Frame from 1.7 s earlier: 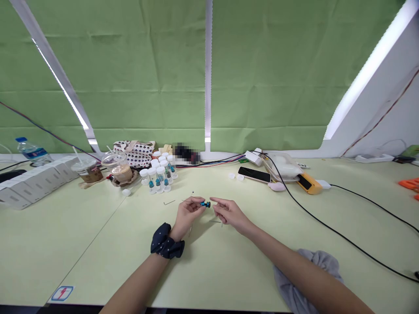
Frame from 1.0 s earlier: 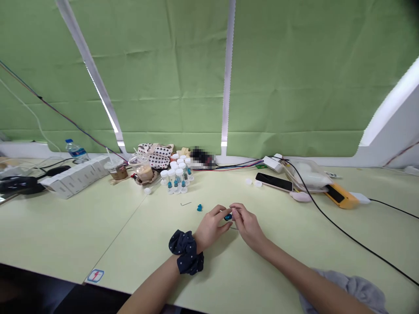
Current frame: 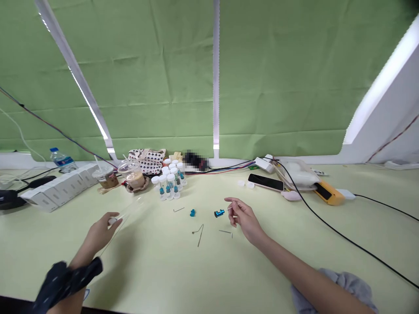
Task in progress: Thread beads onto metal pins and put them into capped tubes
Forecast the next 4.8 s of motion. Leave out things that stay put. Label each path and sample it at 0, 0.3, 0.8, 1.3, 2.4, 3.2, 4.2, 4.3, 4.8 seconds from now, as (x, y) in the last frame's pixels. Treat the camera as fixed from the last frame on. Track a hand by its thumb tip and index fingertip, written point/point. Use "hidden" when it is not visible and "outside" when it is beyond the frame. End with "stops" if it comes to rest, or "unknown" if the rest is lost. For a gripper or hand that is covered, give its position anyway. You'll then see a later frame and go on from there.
teal bead with metal pin: (219, 213) (219, 202) (223, 204) (221, 210) (204, 202) (217, 214) (211, 209) stops
clear tube with white base: (126, 214) (192, 213) (214, 207) (215, 209) (201, 203) (215, 212) (209, 207) (210, 208) (210, 211)
white tube cap: (250, 185) (250, 185) (250, 185) (250, 185) (250, 185) (250, 185) (235, 196) (231, 199) (229, 201)
small L-shaped hex key: (227, 232) (227, 232) (227, 232) (227, 232) (222, 229) (235, 199) hidden hidden hidden
left hand: (123, 217)/(120, 214) (184, 224)/(185, 216) (206, 216)/(207, 209) (207, 219)/(207, 212) (196, 212)/(196, 205) (208, 223)/(209, 217) (204, 218)/(204, 212) (204, 218)/(205, 213) (202, 219)/(204, 208)
right hand: (234, 201)/(226, 201) (241, 195)/(230, 192) (243, 194)/(233, 201) (239, 195)/(236, 206) (223, 231)/(226, 230) (239, 197)/(241, 196) (234, 201)/(236, 191) (231, 206)/(231, 193) (229, 209)/(224, 197)

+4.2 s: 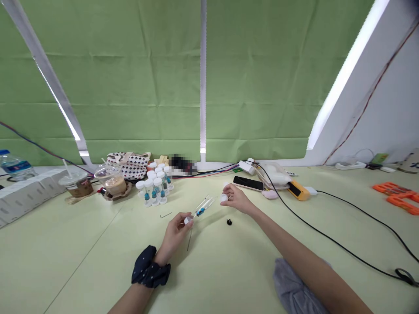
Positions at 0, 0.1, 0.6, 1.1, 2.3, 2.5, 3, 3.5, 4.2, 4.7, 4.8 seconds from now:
teal bead with metal pin: (200, 212) (201, 213) (201, 215) (197, 219) (195, 221) (195, 220) (137, 207) (130, 196) (132, 191) stops
clear tube with white base: (199, 210) (200, 211) (201, 214) (199, 216) (199, 218) (198, 218) (135, 202) (128, 194) (131, 188) stops
white tube cap: (223, 198) (220, 201) (218, 203) (217, 206) (215, 211) (215, 210) (131, 189) (123, 185) (127, 179) stops
right hand: (222, 203)/(223, 194) (219, 208)/(219, 196) (218, 210)/(213, 200) (216, 214)/(212, 207) (213, 219)/(208, 211) (212, 217)/(208, 209) (220, 200)/(216, 198) (223, 205)/(222, 207) stops

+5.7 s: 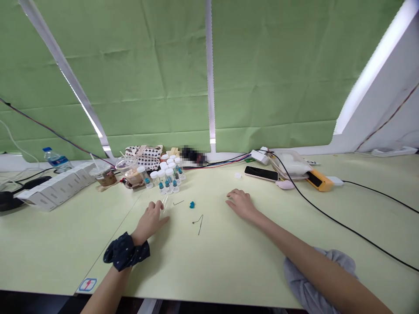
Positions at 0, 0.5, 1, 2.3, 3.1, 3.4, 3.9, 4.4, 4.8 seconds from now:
teal bead: (192, 205) (192, 204) (200, 202) (209, 209) (171, 187) (176, 187) (183, 191) stops
bent metal pin: (200, 223) (199, 226) (209, 207) (212, 199) hidden hidden hidden hidden hidden
small L-shaped hex key: (178, 202) (178, 202) (178, 202) (178, 202) (184, 201) (191, 204) (240, 200) (234, 205) (234, 206)
left hand: (168, 215)/(164, 209) (194, 207)/(193, 200) (203, 205)/(203, 202) (213, 213)/(214, 208) (169, 186)/(170, 180) (174, 187)/(174, 181) (182, 190)/(183, 184) (184, 190)/(185, 184) (185, 191)/(186, 185)
right hand: (228, 201)/(227, 199) (199, 226)/(199, 220) (208, 209)/(210, 207) (214, 199)/(215, 199) (183, 208)/(186, 205) (196, 215)/(191, 211) (244, 201)/(243, 200) (243, 207)/(237, 208) (242, 207)/(235, 209)

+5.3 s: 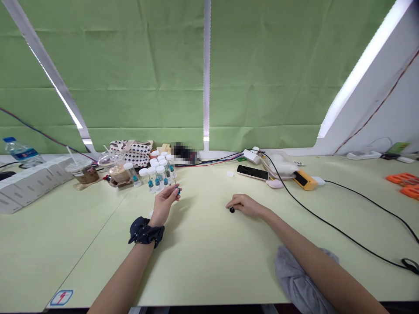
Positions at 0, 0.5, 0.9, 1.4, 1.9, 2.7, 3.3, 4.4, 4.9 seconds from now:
teal bead: (179, 192) (183, 192) (194, 199) (195, 202) (198, 202) (197, 202) (198, 204) stops
bent metal pin: hidden (179, 183) (190, 190) (195, 190) (194, 190) (195, 191) (196, 193) stops
small L-shaped hex key: (228, 207) (228, 202) (202, 197) (200, 200) (202, 200) (202, 201) stops
left hand: (178, 191)/(179, 185) (182, 193)/(183, 186) (192, 201)/(195, 193) (197, 206)/(198, 200) (198, 206)/(197, 202) (200, 206)/(194, 203) (202, 208)/(195, 205) stops
right hand: (234, 207)/(227, 208) (232, 200)/(226, 203) (208, 195)/(201, 196) (205, 198)/(198, 199) (205, 199)/(198, 199) (205, 200)/(199, 201) (206, 200)/(204, 204) (206, 201)/(205, 203) (205, 200)/(206, 206)

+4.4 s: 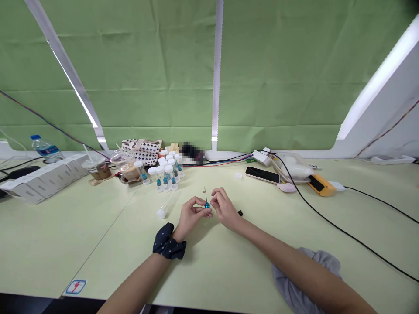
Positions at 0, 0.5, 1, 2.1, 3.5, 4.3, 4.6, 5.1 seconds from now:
black thumb screw: (240, 213) (240, 213) (240, 213) hidden hidden (233, 207) (220, 202) (211, 201)
teal bead: (207, 206) (207, 207) (207, 206) (205, 204) (199, 199) (202, 198) (204, 200) (206, 202)
bent metal pin: (206, 194) (206, 195) (206, 195) (205, 192) (194, 192) (192, 197) (194, 199) (197, 203)
small L-shaped hex key: (211, 203) (212, 204) (211, 204) (211, 203) (217, 210) (221, 215) stops
left hand: (210, 210)/(204, 207) (211, 211)/(204, 208) (211, 210)/(204, 207) (208, 208)/(202, 205) (202, 203)/(200, 199) (199, 200)/(198, 198) (200, 201)/(199, 201) (202, 203)/(199, 204)
right hand: (214, 202)/(213, 204) (213, 201)/(214, 208) (214, 201)/(212, 205) (215, 203)/(213, 206) (219, 208)/(220, 213) (236, 207)/(231, 209) (220, 201)/(219, 200) (215, 199)/(212, 196)

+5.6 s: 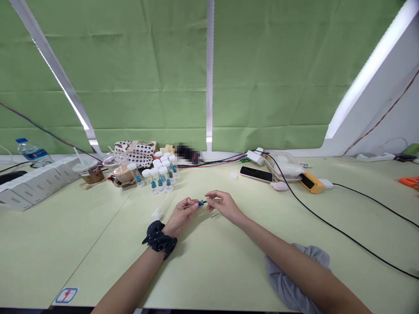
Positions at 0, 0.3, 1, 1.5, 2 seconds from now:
right hand: (208, 201)/(206, 197) (208, 200)/(207, 200) (206, 201)/(208, 211) (210, 194)/(210, 205) (208, 199)/(206, 203)

